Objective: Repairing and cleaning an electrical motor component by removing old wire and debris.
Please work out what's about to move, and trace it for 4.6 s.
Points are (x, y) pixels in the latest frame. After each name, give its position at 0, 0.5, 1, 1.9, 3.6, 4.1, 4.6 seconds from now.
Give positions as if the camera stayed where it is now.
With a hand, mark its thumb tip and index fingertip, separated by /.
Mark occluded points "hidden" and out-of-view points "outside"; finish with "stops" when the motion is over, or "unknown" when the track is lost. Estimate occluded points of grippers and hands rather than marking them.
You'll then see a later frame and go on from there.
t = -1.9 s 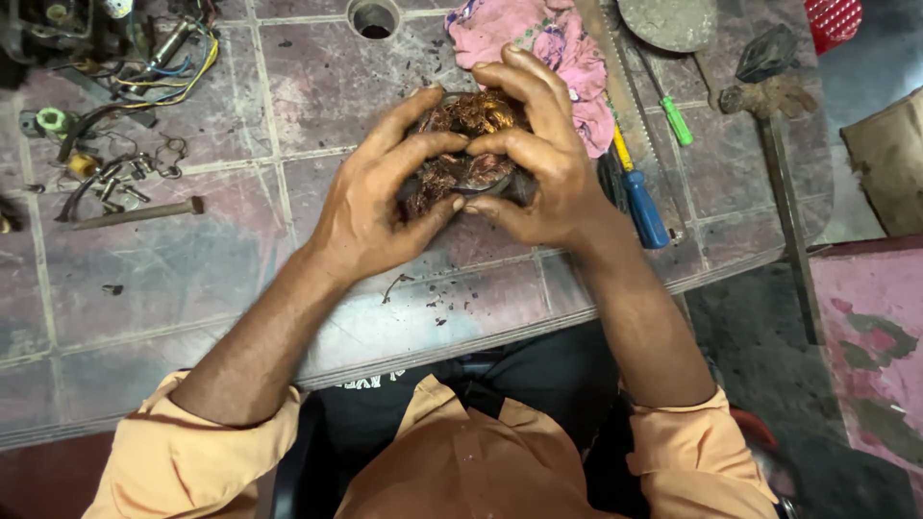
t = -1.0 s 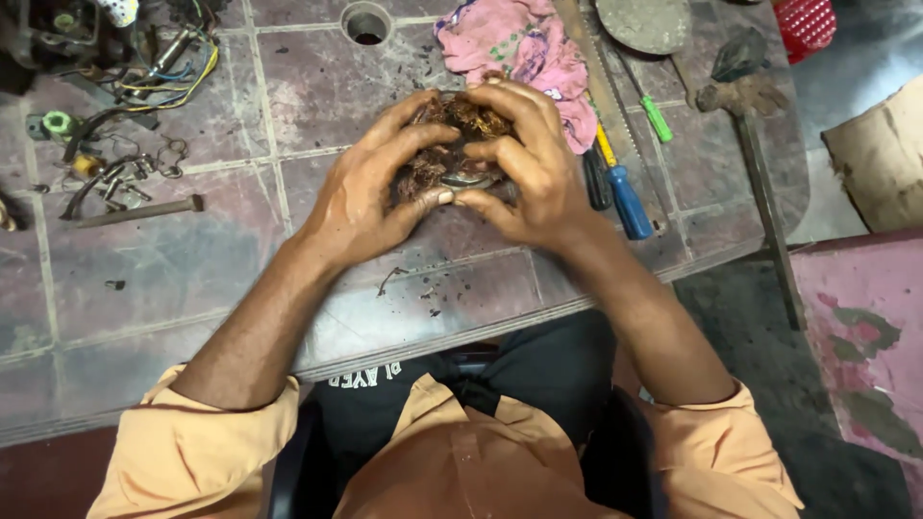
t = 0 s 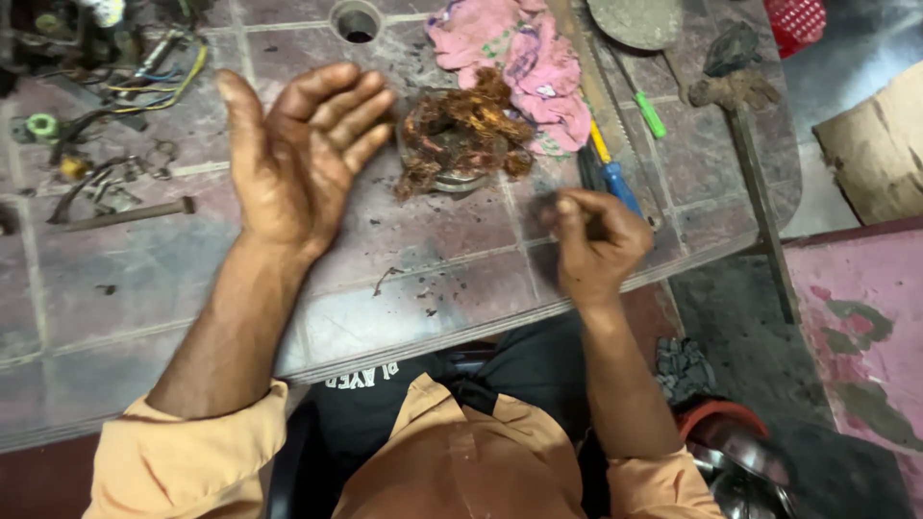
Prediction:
pink patterned cloth: (516, 61) (516, 61) (516, 61) outside (264, 182) (227, 24) (424, 6)
left hand: (239, 85)/(346, 69) (179, 98)/(362, 54) (177, 90)/(352, 51) (193, 91)/outside (142, 77)/outside (126, 95)/outside (145, 81)/outside
right hand: (563, 199)/(562, 191) (581, 198)/(579, 189) (603, 120)/(634, 55) outside (271, 207)/(227, 177) (244, 38)/(228, 0) outside

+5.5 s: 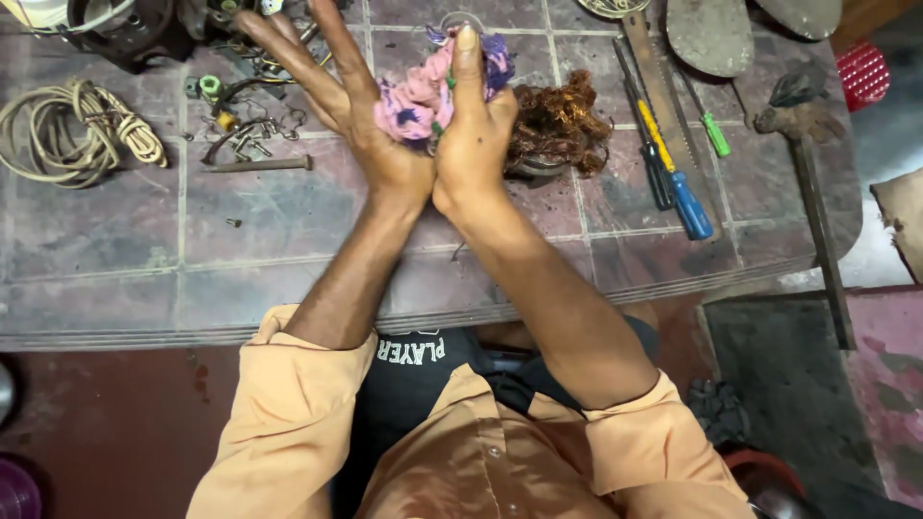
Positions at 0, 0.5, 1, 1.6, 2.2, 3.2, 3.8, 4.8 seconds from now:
pink patterned cloth: (433, 89) (444, 67) (444, 48) (432, 140) (423, 58) (396, 55) (390, 98) (363, 101)
left hand: (405, 62)/(315, 18) (429, 66)/(379, 18) (411, 52)/(345, 19) (244, 215)/(306, 37) (320, 293)/(306, 84) (356, 290)/(302, 98) (320, 210)/(353, 67) (324, 79)/(346, 50)
right hand: (466, 43)/(438, 63) (430, 10)/(422, 18) (450, 15)/(456, 23) (425, 167)/(443, 96) (423, 58)/(404, 36) (403, 53)/(393, 36) (399, 109)/(380, 47) (673, 150)/(481, 97)

